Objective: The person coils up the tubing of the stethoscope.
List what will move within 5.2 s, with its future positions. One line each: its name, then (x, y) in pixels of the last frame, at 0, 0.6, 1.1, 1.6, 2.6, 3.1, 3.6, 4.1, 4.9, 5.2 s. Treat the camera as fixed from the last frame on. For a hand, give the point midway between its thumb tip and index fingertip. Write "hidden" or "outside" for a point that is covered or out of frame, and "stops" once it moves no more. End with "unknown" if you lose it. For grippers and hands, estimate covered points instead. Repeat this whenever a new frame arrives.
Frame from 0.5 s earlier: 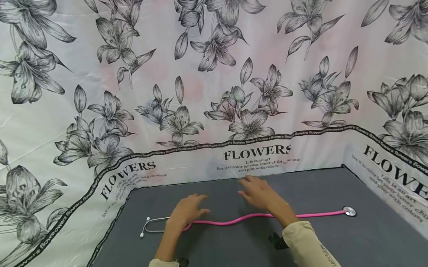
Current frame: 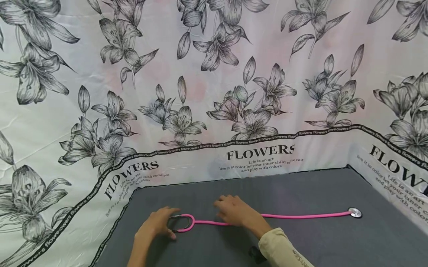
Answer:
pink stethoscope: (221, 224) (210, 223) (215, 218) (223, 198) (251, 165) (254, 160) (260, 161) (255, 168) (247, 173) (244, 180)
left hand: (182, 222) (176, 225) (178, 221) (189, 200) (214, 165) (220, 164) (227, 167) (226, 169) (230, 172) (239, 175)
right hand: (220, 210) (219, 227) (222, 218) (231, 198) (256, 164) (261, 158) (269, 161) (263, 167) (249, 176) (244, 181)

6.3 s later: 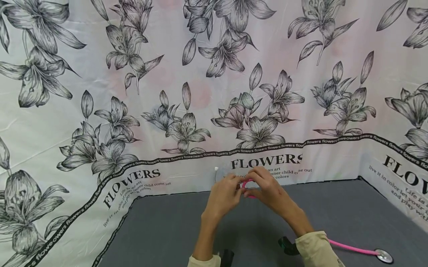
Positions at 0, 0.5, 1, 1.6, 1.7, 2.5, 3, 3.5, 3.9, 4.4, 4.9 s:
pink stethoscope: (247, 185) (244, 186) (247, 190) (256, 190) (256, 190) (258, 189) (255, 184) (249, 178) (247, 177) (240, 173) (239, 174)
left hand: (247, 185) (246, 184) (248, 187) (251, 191) (252, 191) (250, 186) (248, 179) (243, 174) (242, 173) (236, 169) (236, 170)
right hand: (246, 188) (246, 188) (249, 184) (260, 177) (260, 176) (258, 179) (252, 181) (244, 185) (242, 186) (237, 194) (240, 200)

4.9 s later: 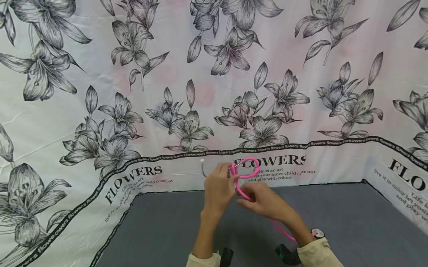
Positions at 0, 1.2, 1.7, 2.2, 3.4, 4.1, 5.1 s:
pink stethoscope: (242, 174) (254, 184) (256, 185) (258, 187) (260, 189) (252, 175) (241, 167)
left hand: (239, 170) (251, 178) (257, 181) (255, 183) (252, 183) (245, 169) (235, 163)
right hand: (243, 200) (258, 176) (259, 176) (262, 174) (263, 177) (253, 184) (242, 196)

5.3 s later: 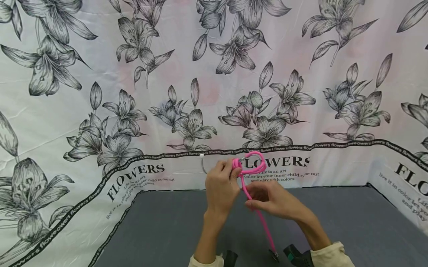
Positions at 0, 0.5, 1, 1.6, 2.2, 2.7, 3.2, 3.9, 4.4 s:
pink stethoscope: (247, 169) (250, 173) (254, 181) (254, 188) (258, 197) (262, 195) (261, 183) (257, 173) (253, 170)
left hand: (241, 164) (248, 169) (253, 182) (254, 189) (253, 197) (258, 190) (256, 178) (250, 169) (248, 168)
right hand: (247, 199) (258, 184) (262, 178) (260, 177) (260, 181) (264, 181) (263, 179) (257, 183) (255, 188)

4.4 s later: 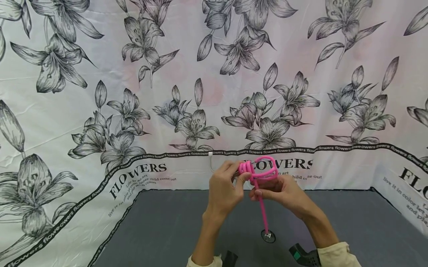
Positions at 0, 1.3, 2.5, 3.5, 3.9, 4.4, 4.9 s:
pink stethoscope: (256, 171) (251, 179) (256, 198) (259, 203) (256, 187) (252, 174) (246, 166)
left hand: (251, 169) (248, 178) (251, 197) (253, 197) (250, 183) (245, 172) (241, 165)
right hand: (257, 189) (264, 187) (263, 185) (265, 189) (265, 186) (261, 184) (267, 193)

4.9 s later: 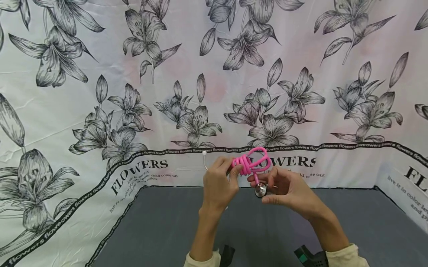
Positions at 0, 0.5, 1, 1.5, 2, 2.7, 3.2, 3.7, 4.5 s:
pink stethoscope: (249, 164) (250, 163) (257, 165) (264, 169) (267, 170) (265, 171) (260, 172) stops
left hand: (244, 163) (244, 161) (252, 165) (259, 170) (262, 173) (259, 171) (254, 168) stops
right hand: (271, 191) (271, 173) (273, 163) (275, 167) (278, 167) (273, 165) (270, 167) (270, 169) (275, 166)

